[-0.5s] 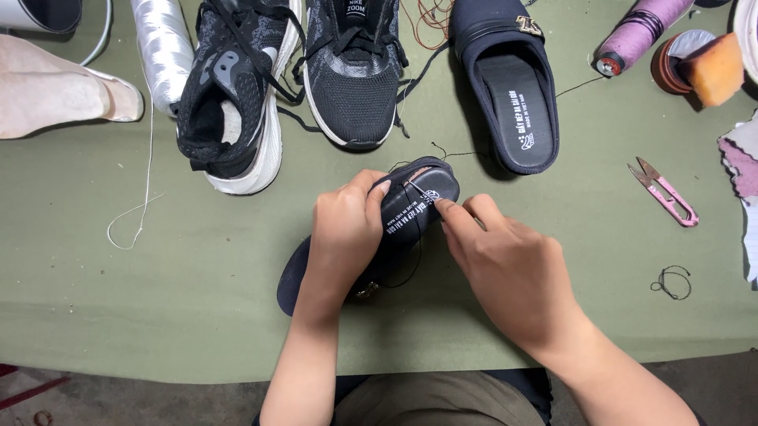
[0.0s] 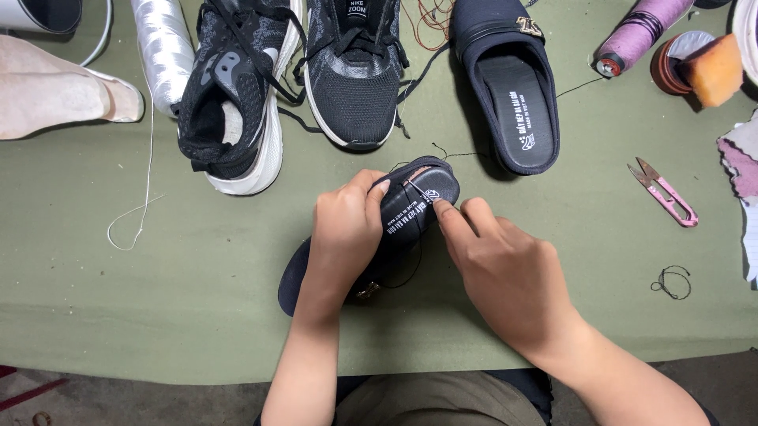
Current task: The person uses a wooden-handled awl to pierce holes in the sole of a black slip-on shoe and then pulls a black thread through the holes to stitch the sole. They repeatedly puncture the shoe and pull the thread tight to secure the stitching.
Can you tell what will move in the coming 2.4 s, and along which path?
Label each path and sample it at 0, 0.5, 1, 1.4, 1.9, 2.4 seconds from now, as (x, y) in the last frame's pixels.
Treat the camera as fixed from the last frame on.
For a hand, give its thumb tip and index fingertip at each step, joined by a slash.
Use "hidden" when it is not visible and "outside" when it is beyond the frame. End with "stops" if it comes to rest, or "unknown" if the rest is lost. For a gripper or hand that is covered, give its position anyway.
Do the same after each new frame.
wooden-handled awl: (431, 200) (431, 202) (441, 212) (453, 224) (448, 214) (434, 200)
left hand: (381, 186)/(388, 184) (382, 187)/(386, 185) (398, 199)/(398, 189) (414, 209)/(413, 193) (405, 203)/(405, 211) (402, 197)/(389, 196)
right hand: (474, 222)/(448, 206) (482, 234)/(446, 208) (487, 247)/(451, 217) (464, 245)/(459, 227) (462, 238)/(455, 221) (455, 228)/(444, 204)

